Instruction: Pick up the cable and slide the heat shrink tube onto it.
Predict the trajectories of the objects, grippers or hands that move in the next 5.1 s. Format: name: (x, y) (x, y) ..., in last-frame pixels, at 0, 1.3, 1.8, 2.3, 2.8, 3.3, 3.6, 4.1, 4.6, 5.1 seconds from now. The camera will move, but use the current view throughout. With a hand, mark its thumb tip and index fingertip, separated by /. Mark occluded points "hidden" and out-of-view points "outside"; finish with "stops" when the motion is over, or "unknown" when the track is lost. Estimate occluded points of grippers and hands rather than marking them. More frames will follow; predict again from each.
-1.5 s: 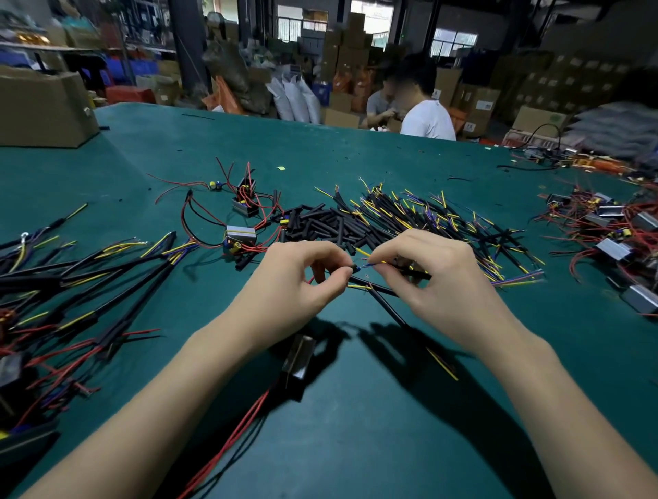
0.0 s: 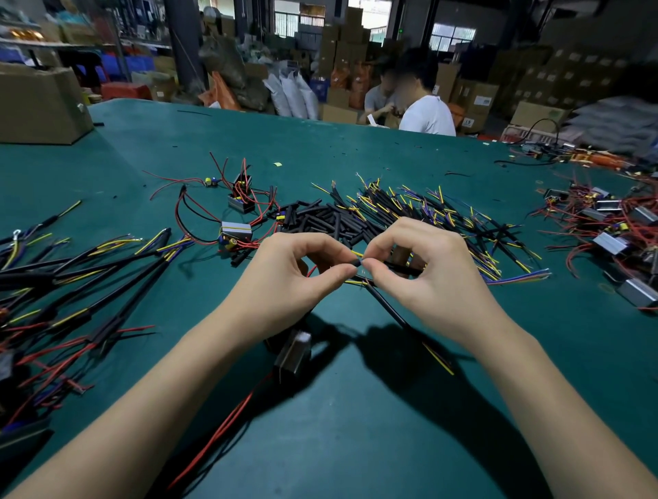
silver driver module with red leads and black sleeves: (294, 352) (296, 361) (293, 355) (292, 355) (289, 353) (290, 352) (282, 357) (280, 351) stops
black cable with yellow and purple wires: (422, 270) (423, 271) (422, 265) (412, 283) (419, 277) (416, 273) (416, 273) (419, 265) stops
left hand: (353, 270)/(357, 269) (364, 269)/(367, 264) (327, 289)/(330, 303) (341, 280)/(344, 283) (363, 281)/(367, 274) (359, 272)/(359, 271) (361, 269)/(365, 271) (349, 260)/(349, 269) (326, 251)/(327, 262) (327, 278)/(338, 263)
right hand: (365, 261)/(366, 266) (372, 275)/(372, 270) (386, 271)/(377, 270) (370, 266)/(373, 281) (367, 276)/(368, 274) (377, 269)/(376, 268) (365, 277)/(369, 271) (375, 269)/(375, 268) (383, 267)/(384, 267) (386, 267)/(386, 268)

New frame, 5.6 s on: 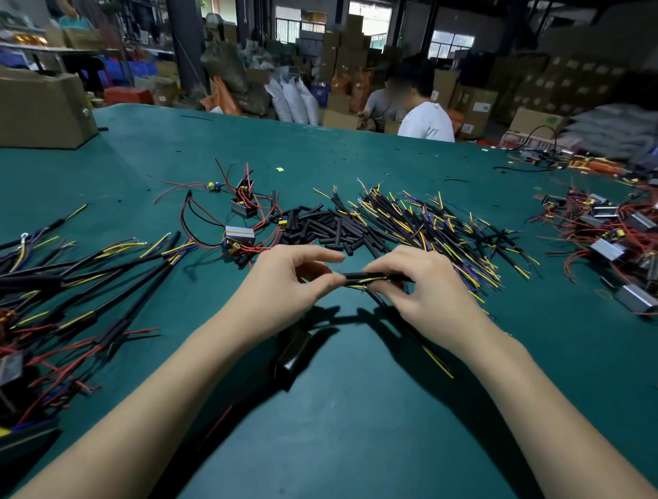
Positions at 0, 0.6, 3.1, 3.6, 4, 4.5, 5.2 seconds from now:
silver driver module with red leads and black sleeves: (294, 351) (313, 277) hidden hidden hidden hidden hidden
black cable with yellow and purple wires: (401, 278) (432, 235) hidden hidden hidden hidden hidden
silver driver module with red leads and yellow connector: (240, 237) (240, 237) (277, 211) (279, 257) (281, 298) (284, 355) (280, 362)
left hand: (342, 274)/(347, 260) (410, 339)/(417, 351) (336, 241)/(344, 270) (285, 203)/(302, 227) (286, 257)/(297, 277) (314, 264)/(323, 296) (313, 257)/(315, 277)
right hand: (369, 286)/(362, 275) (404, 235)/(403, 229) (308, 141)/(299, 143) (336, 190)/(330, 168) (337, 248)/(333, 244) (324, 263)/(326, 265) (326, 267)/(318, 264)

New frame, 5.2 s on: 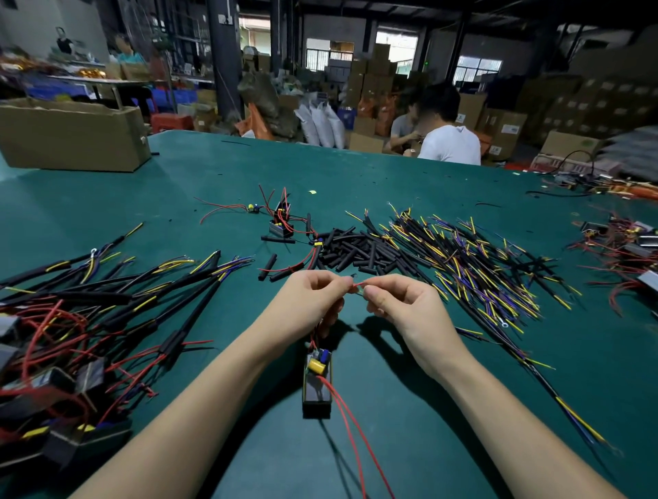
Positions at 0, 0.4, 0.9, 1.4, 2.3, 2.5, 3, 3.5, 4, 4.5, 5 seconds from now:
black heat shrink tube: hidden hidden hidden hidden hidden hidden hidden hidden (391, 236) (394, 269) (391, 272)
left hand: (353, 278)/(353, 298) (359, 288)/(350, 298) (361, 283)/(361, 300) (355, 278)/(359, 294) (358, 306)/(356, 318) (358, 306)/(355, 317) (353, 299)/(351, 311) (350, 293)/(349, 304) (346, 286)/(347, 298) (352, 288)/(353, 295) (354, 289)/(355, 297)
right hand: (364, 289)/(357, 285) (361, 290)/(365, 297) (361, 293)/(363, 294) (371, 281)/(363, 282) (368, 304)/(363, 304) (368, 305)/(366, 305) (368, 285)/(367, 278) (366, 246)/(383, 252) (387, 232)/(381, 235) (390, 259)/(400, 270) (387, 264)/(386, 273)

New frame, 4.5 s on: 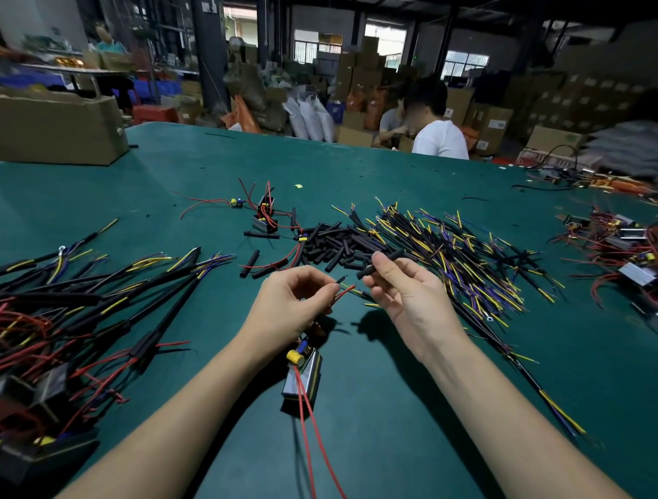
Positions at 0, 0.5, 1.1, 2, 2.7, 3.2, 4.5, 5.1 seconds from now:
silver driver module with red leads and yellow connector: (301, 374) (303, 376) (302, 378) (305, 384) (296, 388) (288, 386) hidden (293, 356)
black heat shrink tube: (378, 265) (376, 268) (375, 263) (379, 263) (382, 258) (382, 263) (355, 286) (367, 281)
left hand: (336, 285)/(337, 292) (338, 286)/(340, 294) (339, 287)/(336, 300) (344, 288)/(342, 301) (350, 280)/(346, 292) (343, 283)/(340, 295) (327, 244)/(325, 265) (335, 293)/(330, 307)
right hand: (374, 255)/(385, 266) (371, 259)/(371, 269) (367, 257)/(376, 268) (372, 256)/(378, 269) (375, 253)/(374, 254) (374, 255)/(377, 261) (339, 284)/(338, 291) (358, 280)/(348, 283)

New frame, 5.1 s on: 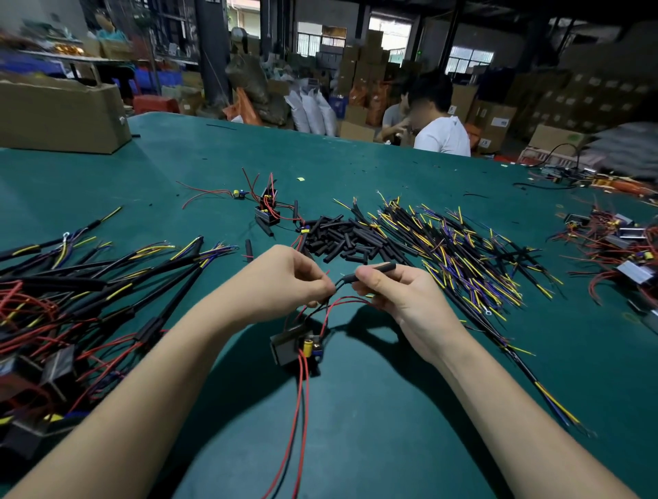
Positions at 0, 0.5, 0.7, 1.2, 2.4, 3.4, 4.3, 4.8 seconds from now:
silver driver module with red leads and yellow connector: (294, 344) (305, 343) (312, 340) (321, 350) (311, 340) (300, 331) (298, 342) (302, 339)
black heat shrink tube: (369, 272) (368, 276) (367, 277) (364, 276) (336, 259) (311, 244) (323, 254) (324, 253)
black heat shrink tube: hidden hidden hidden hidden (406, 276) (387, 264) (412, 254) (408, 255)
left hand: (336, 283)/(332, 297) (346, 295)/(334, 303) (346, 290)/(335, 305) (360, 292)/(344, 296) (349, 269)/(347, 283) (330, 249)/(339, 262) (340, 256)/(343, 277) (343, 255)/(347, 268)
right hand: (360, 270)/(350, 274) (351, 277)/(353, 283) (352, 279)/(352, 285) (375, 255)/(361, 264) (403, 276)/(411, 275) (378, 265)/(376, 260) (381, 245)/(381, 261) (411, 233)/(384, 251)

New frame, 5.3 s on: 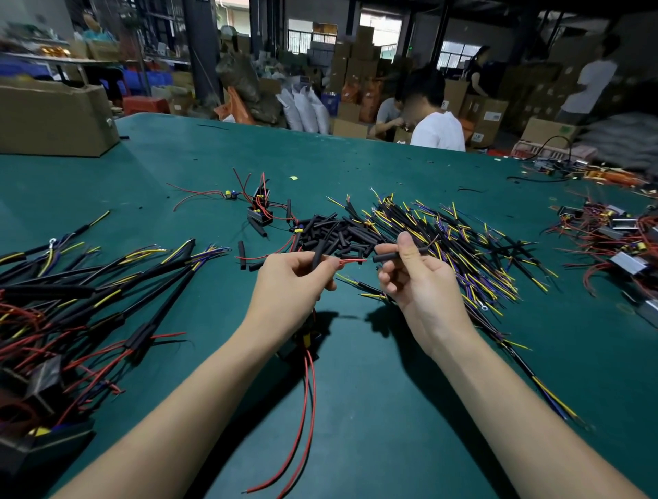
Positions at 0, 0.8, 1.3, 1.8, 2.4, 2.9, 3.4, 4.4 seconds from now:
silver driver module with red leads and yellow connector: (296, 341) (293, 343) (318, 327) (317, 319) (319, 326) (311, 331) (302, 335) hidden
black heat shrink tube: (318, 254) (334, 255) (345, 256) (334, 251) (348, 257) (346, 276) (343, 258) hidden
black heat shrink tube: (399, 254) (369, 268) (390, 259) (355, 261) (359, 266) (355, 286) (346, 270) hidden
left hand: (336, 255)/(342, 269) (329, 245)/(343, 264) (349, 277)/(344, 290) (337, 268)/(331, 275) (343, 270)/(343, 275) (341, 294)/(329, 303) (345, 264)/(353, 262) (352, 274)/(346, 285)
right hand: (399, 233)/(374, 251) (349, 266)/(339, 274) (369, 254)/(359, 265) (375, 249)/(367, 254) (365, 259)/(363, 267) (385, 252)/(381, 258) (366, 260)/(362, 251) (361, 260)/(364, 273)

